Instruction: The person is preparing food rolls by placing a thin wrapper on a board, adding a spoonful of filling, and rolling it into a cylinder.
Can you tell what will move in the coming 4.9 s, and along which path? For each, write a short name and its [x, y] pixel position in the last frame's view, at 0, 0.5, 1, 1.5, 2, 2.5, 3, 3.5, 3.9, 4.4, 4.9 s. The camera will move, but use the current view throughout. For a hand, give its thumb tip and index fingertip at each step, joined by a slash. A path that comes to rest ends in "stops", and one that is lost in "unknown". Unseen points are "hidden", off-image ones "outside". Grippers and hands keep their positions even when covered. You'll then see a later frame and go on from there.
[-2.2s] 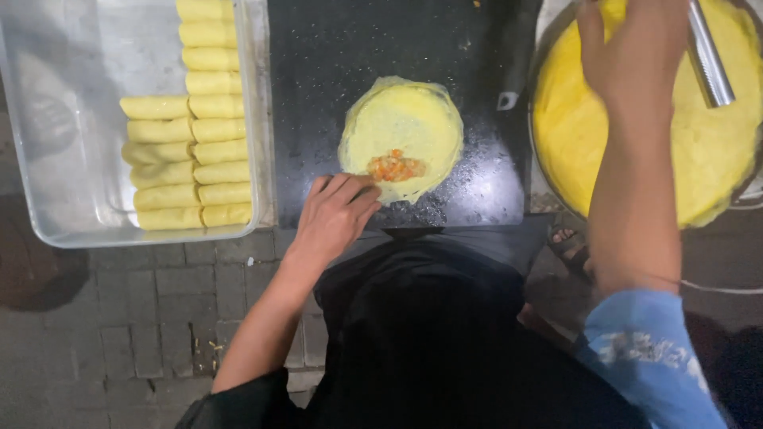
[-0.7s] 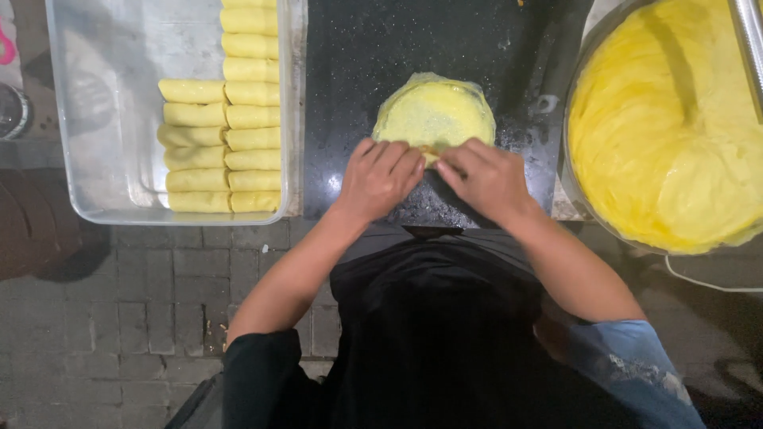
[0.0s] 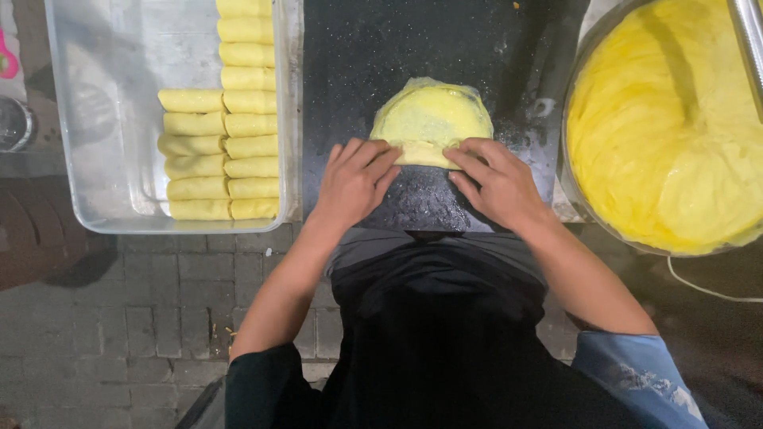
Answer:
thin yellow wrapper with filling: [430, 125] [431, 125] [432, 122] [432, 118] [435, 114] [433, 116] [434, 107] [434, 98] [440, 97] [436, 85] [447, 92]
left hand: [400, 166]/[400, 154] [374, 156]/[371, 159] [421, 172]/[428, 161] [424, 153]/[439, 131] [426, 119]/[410, 75] [425, 146]/[429, 131] [426, 129]/[424, 111] [423, 80]/[410, 68] [429, 105]/[430, 88] [423, 65]/[415, 52] [435, 99]/[439, 82]
right hand: [454, 173]/[448, 155] [478, 166]/[484, 160] [438, 182]/[444, 168] [442, 153]/[439, 128] [450, 162]/[478, 115] [445, 144]/[444, 125] [442, 144]/[443, 121] [456, 76]/[454, 74] [444, 112]/[442, 91] [462, 65]/[459, 57] [448, 109]/[446, 69]

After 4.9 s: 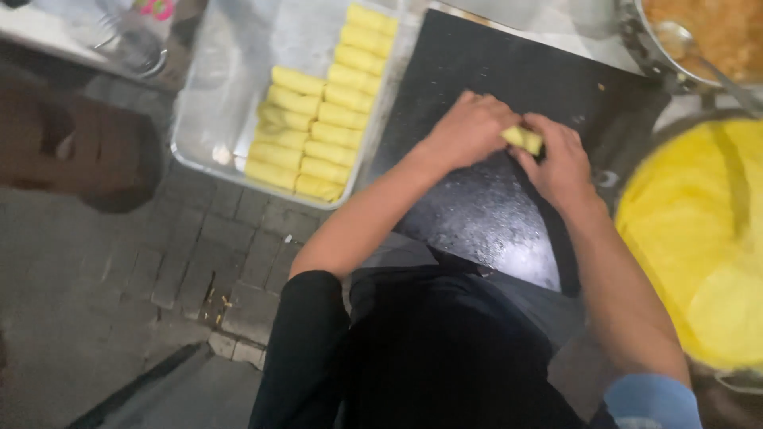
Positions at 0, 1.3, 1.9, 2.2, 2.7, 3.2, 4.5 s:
thin yellow wrapper with filling: [520, 138] [488, 241] [370, 150] [302, 52] [322, 58] hidden [307, 60]
thin yellow wrapper: hidden hidden hidden hidden hidden [750, 306] [735, 315]
left hand: [507, 141]/[516, 127] [471, 261]/[474, 243] [356, 165]/[376, 131] [294, 67]/[300, 49] [328, 67]/[328, 60] [386, 72]/[383, 48] [757, 307]/[747, 304]
right hand: [516, 153]/[527, 118] [490, 254]/[485, 227] [475, 245]/[475, 224] [523, 264]/[526, 245] outside outside [722, 322]/[758, 326]

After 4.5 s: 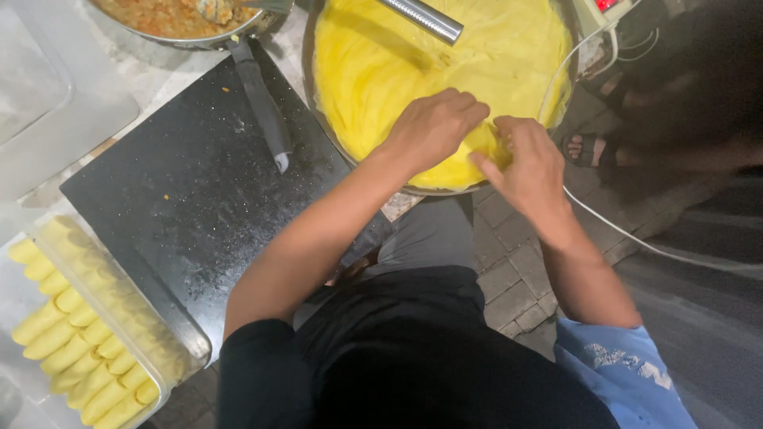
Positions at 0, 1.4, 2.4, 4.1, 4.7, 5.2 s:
thin yellow wrapper: [483, 133] [424, 164] [249, 309] [242, 265] stops
metal spoon: [244, 6] hidden hidden hidden outside [210, 2]
left hand: [474, 123]/[472, 123] [455, 231]/[456, 214] [214, 329]/[221, 315] [244, 336]/[229, 324] [232, 314]/[224, 308] [231, 312]/[222, 307]
right hand: [477, 152]/[496, 129] [446, 175]/[439, 148] [253, 301]/[215, 291] [309, 203]/[301, 193] outside [250, 0]/[245, 6]

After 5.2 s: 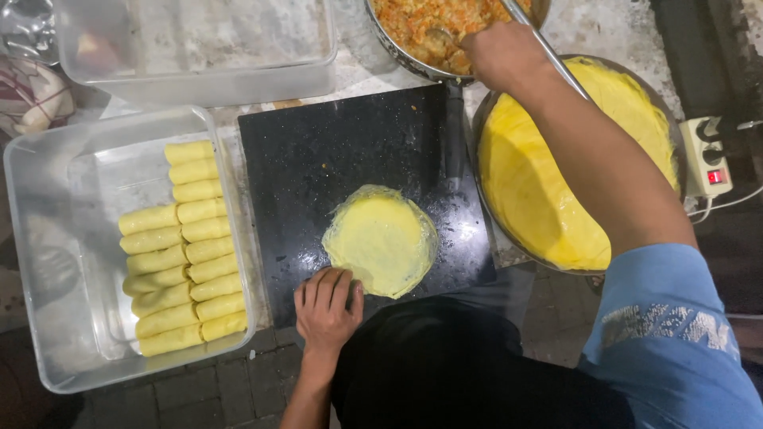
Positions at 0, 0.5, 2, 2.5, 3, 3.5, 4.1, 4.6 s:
metal spoon: [455, 43] [449, 56] [413, 250] [420, 267] [419, 271] [415, 261] [420, 279] [418, 283]
spoonful of orange vegetable filling: hidden [429, 49] [381, 253] [391, 258] [402, 258] [399, 262] [380, 267] [378, 269]
left hand: [357, 280]/[349, 272] [357, 281]/[351, 273] [370, 270]/[367, 254] [383, 280]/[382, 270] [401, 270]/[403, 255] [398, 276]/[398, 265] [382, 281]/[380, 274] [375, 284]/[366, 273]
right hand: [491, 56]/[477, 57] [463, 59]/[461, 56] [445, 261]/[433, 254] [448, 281]/[436, 272] [441, 282]/[431, 272] [445, 279]/[435, 267] [451, 289]/[441, 284] [449, 295]/[439, 289]

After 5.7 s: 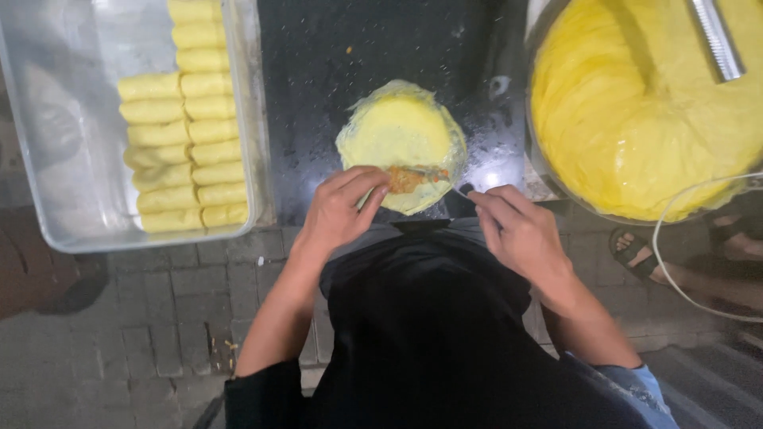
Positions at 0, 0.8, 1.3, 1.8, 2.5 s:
metal spoon: [453, 185] outside outside stops
left hand: [388, 186]/[394, 181] [386, 208]/[386, 200] [393, 204]/[388, 199] [403, 208]/[400, 201] [395, 165]/[392, 157]
right hand: [480, 206]/[469, 199] outside [415, 226]/[417, 206] [414, 202]/[419, 200] [417, 167]/[418, 162]

